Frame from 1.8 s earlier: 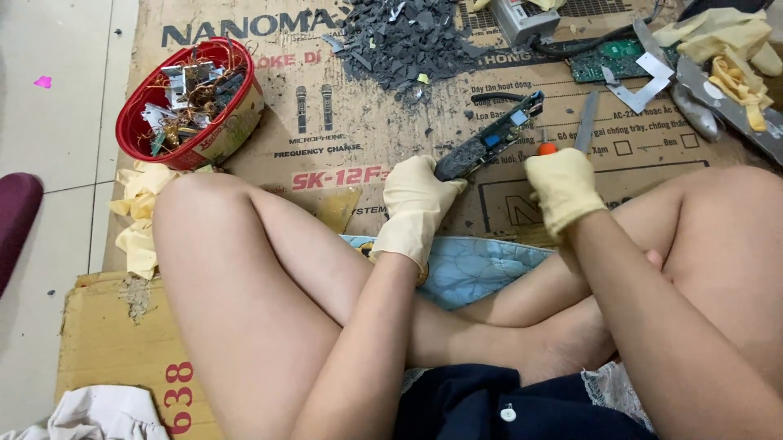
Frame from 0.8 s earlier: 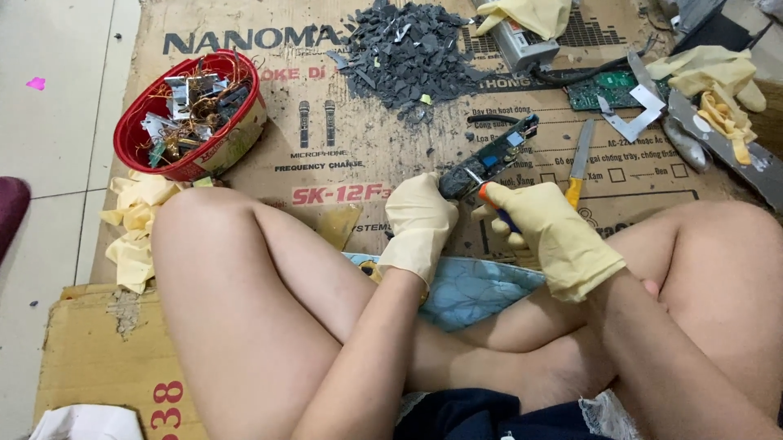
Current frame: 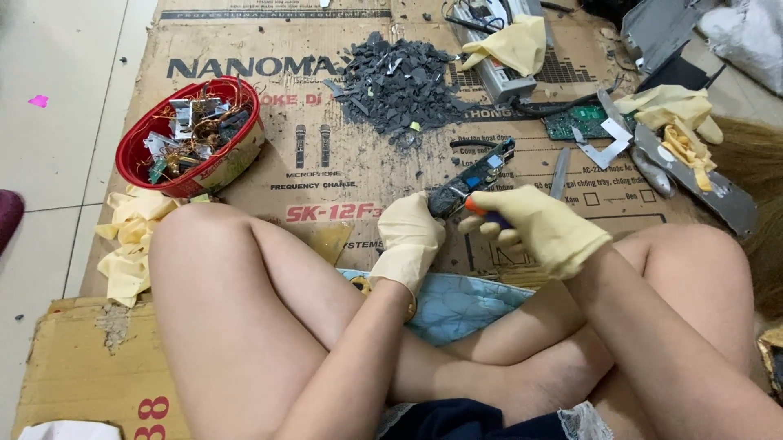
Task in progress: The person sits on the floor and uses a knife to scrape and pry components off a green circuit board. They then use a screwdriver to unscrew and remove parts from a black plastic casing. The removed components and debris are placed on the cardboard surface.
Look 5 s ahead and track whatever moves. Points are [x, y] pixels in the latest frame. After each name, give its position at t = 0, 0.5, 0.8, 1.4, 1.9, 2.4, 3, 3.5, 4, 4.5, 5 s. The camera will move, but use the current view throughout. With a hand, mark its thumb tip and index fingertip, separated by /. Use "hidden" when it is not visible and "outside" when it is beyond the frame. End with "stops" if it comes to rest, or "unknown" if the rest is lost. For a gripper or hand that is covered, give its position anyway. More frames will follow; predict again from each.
long circuit board with gray coating: [472, 177] [468, 177] [471, 177] [469, 175] [455, 192] [450, 195] [448, 197] [447, 200] [446, 200] [466, 185] [478, 169]
orange and blue screwdriver: [475, 203] [469, 200] [486, 185] [449, 181] [446, 175] [445, 172] [440, 183] [441, 185] [437, 186] [483, 151] [488, 210]
left hand: [437, 218]/[426, 213] [434, 217]/[422, 211] [438, 215]/[426, 210] [434, 216]/[423, 212] [432, 218]/[422, 214] [431, 219]/[422, 216] [433, 215]/[425, 212] [434, 217]/[425, 216] [437, 216]/[425, 213] [446, 217]/[429, 211] [456, 209]/[435, 203]
right hand: [466, 194]/[466, 221] [461, 204]/[466, 215] [478, 193]/[476, 203] [454, 197]/[451, 171] [445, 195]/[445, 172] [447, 187]/[448, 174] [454, 186]/[461, 185] [458, 188]/[467, 184] [456, 188]/[467, 186] [474, 159]/[480, 164] [481, 217]/[495, 211]

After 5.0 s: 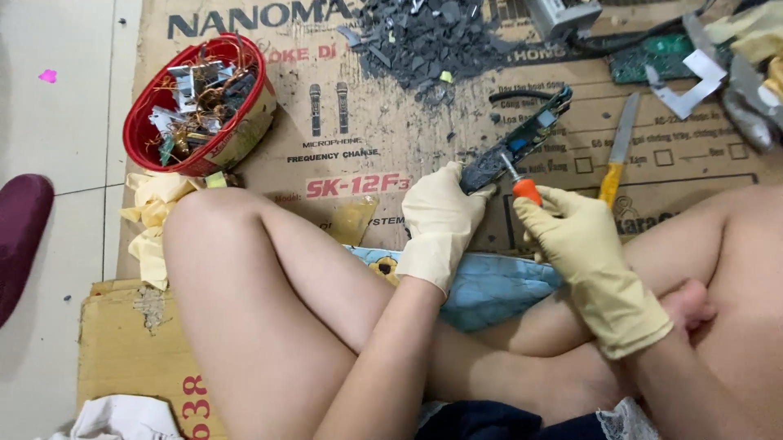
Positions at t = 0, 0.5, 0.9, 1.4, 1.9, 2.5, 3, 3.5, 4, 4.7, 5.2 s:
orange and blue screwdriver: [526, 191] [515, 178] [525, 178] [500, 194] [491, 186] [488, 193] [484, 196] [489, 193] [513, 153] [492, 185] [491, 186]
left hand: [488, 189]/[463, 181] [476, 194]/[459, 171] stops
right hand: [518, 200]/[534, 190] [517, 180]/[535, 155] [519, 185]/[534, 200] [503, 201]/[508, 185] [489, 187]/[496, 190] [486, 197]/[495, 189] [484, 205]/[496, 190] [489, 201]/[500, 180] [505, 162]/[513, 157] [492, 185]/[499, 182] [486, 191]/[500, 177]

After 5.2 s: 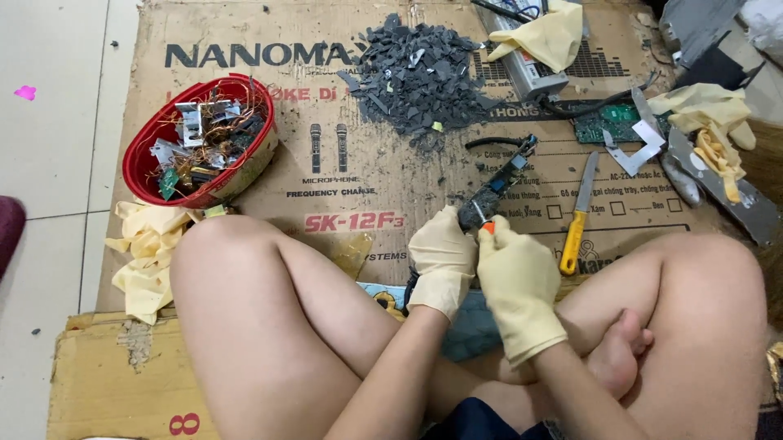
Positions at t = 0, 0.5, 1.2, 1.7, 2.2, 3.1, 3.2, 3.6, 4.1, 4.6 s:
orange and blue screwdriver: [487, 227] [502, 226] [495, 225] [499, 223] [504, 218] [508, 211] [506, 213] [526, 186] [503, 222] [503, 218]
right hand: [483, 233]/[494, 218] [501, 232]/[510, 217] [493, 228]/[503, 215] [498, 228]/[507, 203] [502, 218]/[509, 210] [508, 215]/[512, 201] [498, 215]/[508, 209] [524, 190]/[532, 181] [502, 226]/[510, 215] [496, 221]/[507, 210]

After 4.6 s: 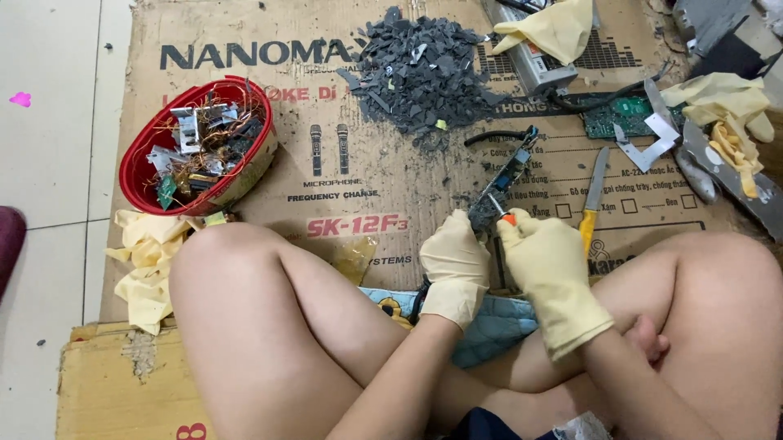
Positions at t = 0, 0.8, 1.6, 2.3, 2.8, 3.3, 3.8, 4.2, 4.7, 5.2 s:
orange and blue screwdriver: [509, 220] [475, 225] [513, 227] [519, 217] [522, 197] [512, 213] [534, 204] [514, 251] [501, 249] [500, 236]
left hand: [479, 240]/[465, 229] [483, 236]/[466, 225] [483, 237]/[467, 229] [480, 237]/[465, 233] [482, 238]/[465, 226] [483, 237]/[465, 228] [490, 240]/[464, 236] [475, 239]/[462, 225] [478, 236]/[461, 218] [471, 235]/[456, 216]
right hand: [503, 223]/[513, 211] [483, 228]/[490, 220] [507, 231]/[518, 219] [514, 219]/[518, 211] [525, 199]/[525, 198] [507, 220]/[517, 215] [527, 215]/[527, 201] [516, 256]/[518, 238] [501, 241]/[506, 230] [493, 238]/[500, 236]

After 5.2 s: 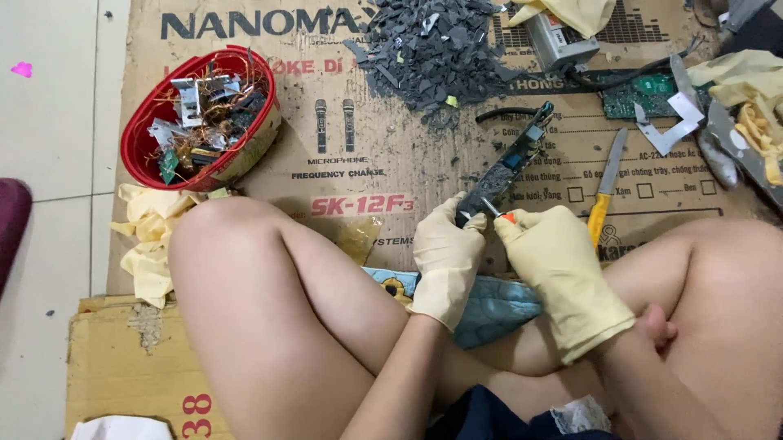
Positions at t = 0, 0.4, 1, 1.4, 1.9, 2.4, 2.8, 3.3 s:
orange and blue screwdriver: [507, 219] [510, 241] [512, 251] [508, 249] [504, 240] [471, 231] [474, 242] [502, 252]
left hand: [477, 217]/[462, 197] [486, 223]/[468, 198] [466, 222]/[463, 194] [462, 221]/[464, 197] [463, 224]/[465, 199] [452, 212]/[454, 194] [458, 217]/[460, 196] [471, 224]/[463, 196]
right hand: [500, 221]/[507, 219] [508, 245]/[517, 226] [511, 253]/[519, 240] [506, 253]/[514, 238] [500, 241]/[507, 253] [466, 242]/[477, 233] [467, 247]/[478, 252] [496, 258]/[508, 246]

